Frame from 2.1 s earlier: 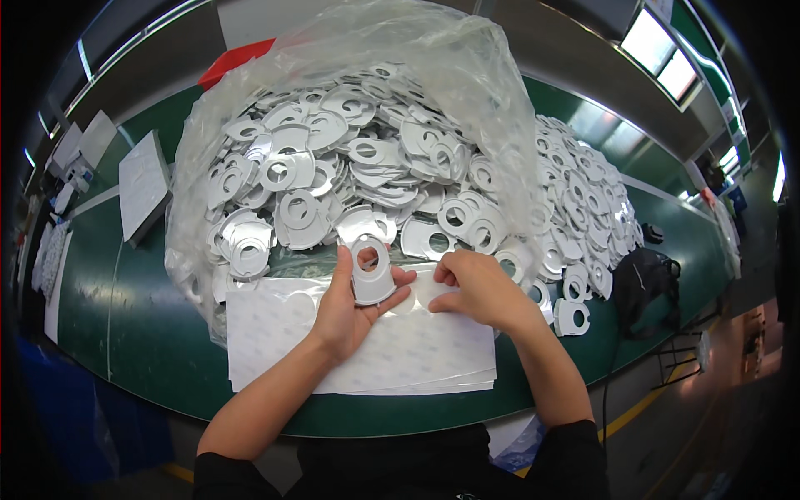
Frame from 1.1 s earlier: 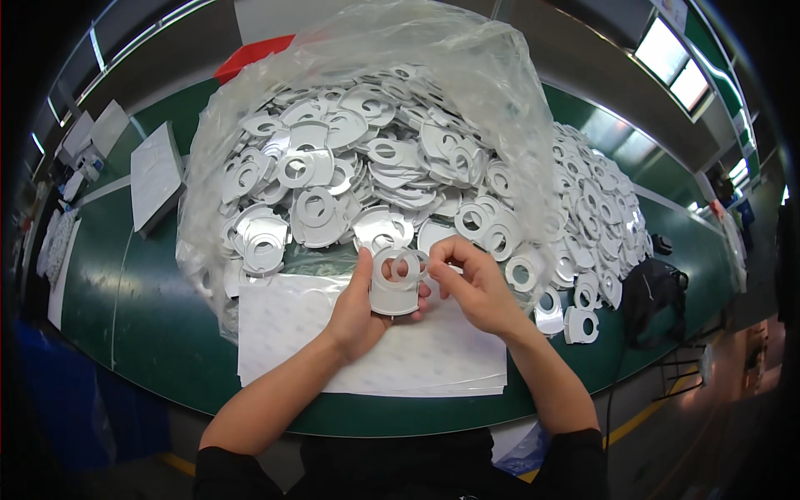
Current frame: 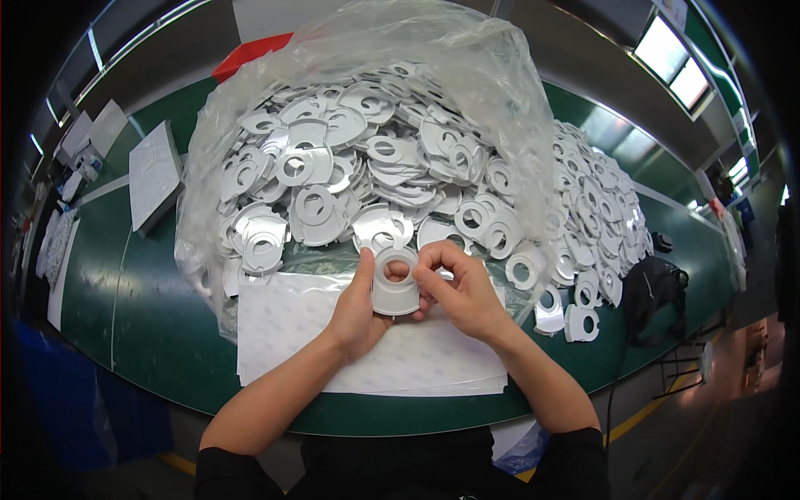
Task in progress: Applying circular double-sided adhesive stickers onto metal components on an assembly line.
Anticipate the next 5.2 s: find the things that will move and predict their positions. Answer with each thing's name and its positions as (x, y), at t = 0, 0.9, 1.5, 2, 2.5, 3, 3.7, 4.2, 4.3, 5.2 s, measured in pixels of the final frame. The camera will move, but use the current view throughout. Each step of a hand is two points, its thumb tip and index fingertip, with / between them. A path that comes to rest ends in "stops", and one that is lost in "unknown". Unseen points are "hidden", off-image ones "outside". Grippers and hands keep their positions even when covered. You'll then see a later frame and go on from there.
silver metal plate with round hole: (395, 282) (393, 282) (407, 297) (403, 295) (422, 272) hidden hidden hidden hidden hidden
silver metal plate with round hole: (315, 215) (315, 215) (315, 215) (315, 215) (315, 215) (319, 213) (388, 263) (391, 269) (396, 274) (401, 282)
ring-shaped adhesive sticker: (398, 269) (394, 269) (409, 283) (407, 280) (430, 256) hidden hidden hidden hidden hidden
left hand: (361, 248)/(417, 271) (354, 246)/(414, 267) (375, 261)/(433, 290) (361, 249)/(421, 289) (370, 245)/(430, 270) (345, 231)/(317, 200) (383, 261)/(394, 243) (350, 243)/(400, 255) (371, 246)/(413, 258) (366, 251)/(420, 269)
right hand: (418, 273)/(417, 275) (421, 267)/(417, 259) (416, 266)/(433, 282) (404, 293)/(437, 278) (455, 253)/(452, 259) (486, 238)/(484, 223) (437, 352)/(433, 326) (451, 349)/(458, 336) (478, 311)/(502, 288) (428, 272)/(442, 262)

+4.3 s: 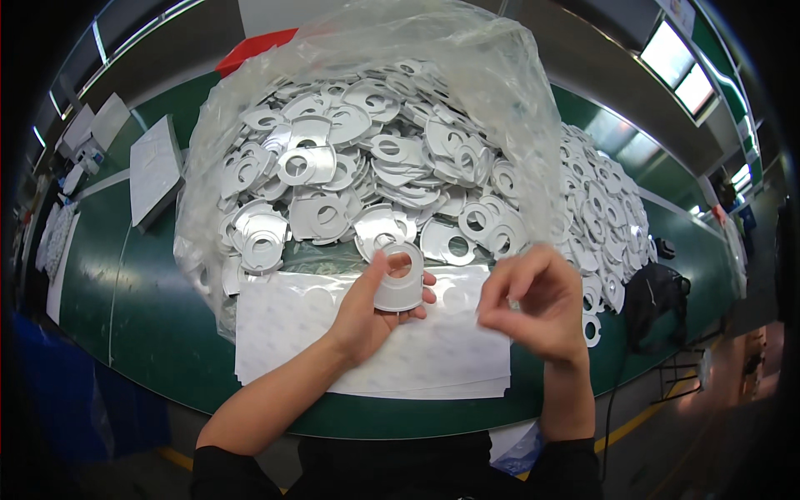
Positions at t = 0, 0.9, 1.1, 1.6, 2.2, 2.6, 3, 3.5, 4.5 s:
silver metal plate with round hole: (399, 276) (403, 285) (402, 285) (402, 286) (401, 285) (402, 285) (401, 286) (401, 287) (410, 293)
left hand: (374, 248)/(416, 260) (369, 252)/(422, 272) (369, 252)/(422, 273) (368, 253)/(421, 274) (366, 252)/(419, 273) (366, 252)/(419, 274) (366, 252)/(417, 274) (376, 255)/(418, 275) (415, 290)/(428, 280)
right hand: (482, 317)/(507, 295) (431, 275)/(445, 265) (430, 276)/(444, 266) (429, 277)/(441, 269) (429, 277)/(442, 271) (429, 277)/(444, 272) (428, 276)/(443, 272) (426, 280)/(442, 278) (436, 275)/(429, 265)

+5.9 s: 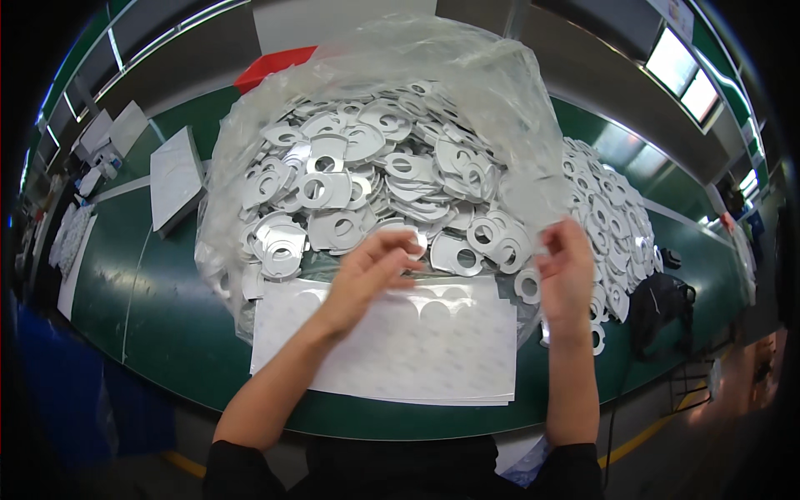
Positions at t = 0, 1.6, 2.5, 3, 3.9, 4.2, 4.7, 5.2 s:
silver metal plate with round hole: (322, 190) (375, 283) (389, 276) (404, 287) (408, 297) stops
ring-shaped adhesive sticker: hidden hidden hidden (431, 290) (410, 284) stops
left hand: (400, 250)/(414, 237) (373, 254)/(383, 270) (356, 249)/(395, 269) (372, 254)/(416, 271) (378, 259)/(429, 287) (377, 259)/(428, 287) (413, 290)/(425, 290) (417, 291)/(429, 279)
right hand: (564, 225)/(559, 219) (464, 281)/(459, 265) (442, 322)/(452, 311) (447, 292)/(446, 291) (429, 294)/(431, 296) (428, 296)/(431, 296) (427, 295)/(432, 293) (435, 284)/(427, 276)

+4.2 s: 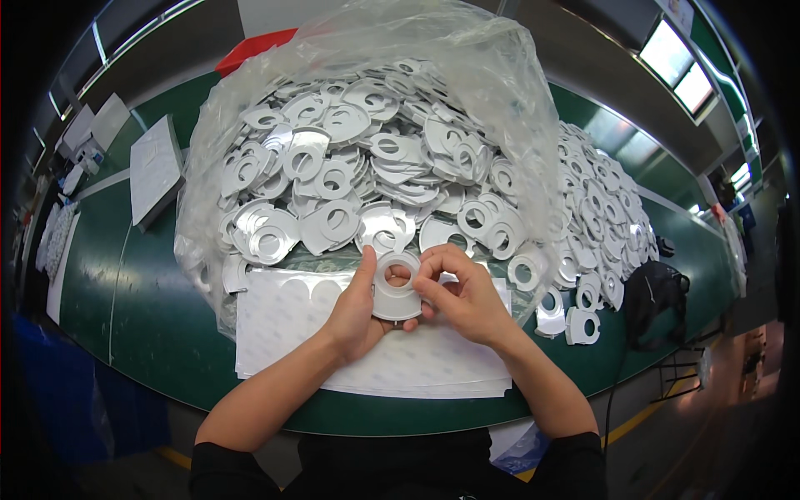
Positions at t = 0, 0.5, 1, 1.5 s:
silver metal plate with round hole: (396, 286) (396, 286) (399, 290) (408, 298)
ring-shaped adhesive sticker: (398, 272) (396, 271) (400, 276) (410, 286)
left hand: (364, 246)/(419, 275) (403, 279)/(416, 278) (406, 280)/(419, 267) (381, 260)/(419, 258)
right hand: (419, 285)/(422, 285) (417, 284)/(423, 282) (427, 272)/(417, 264) (423, 270)/(432, 281)

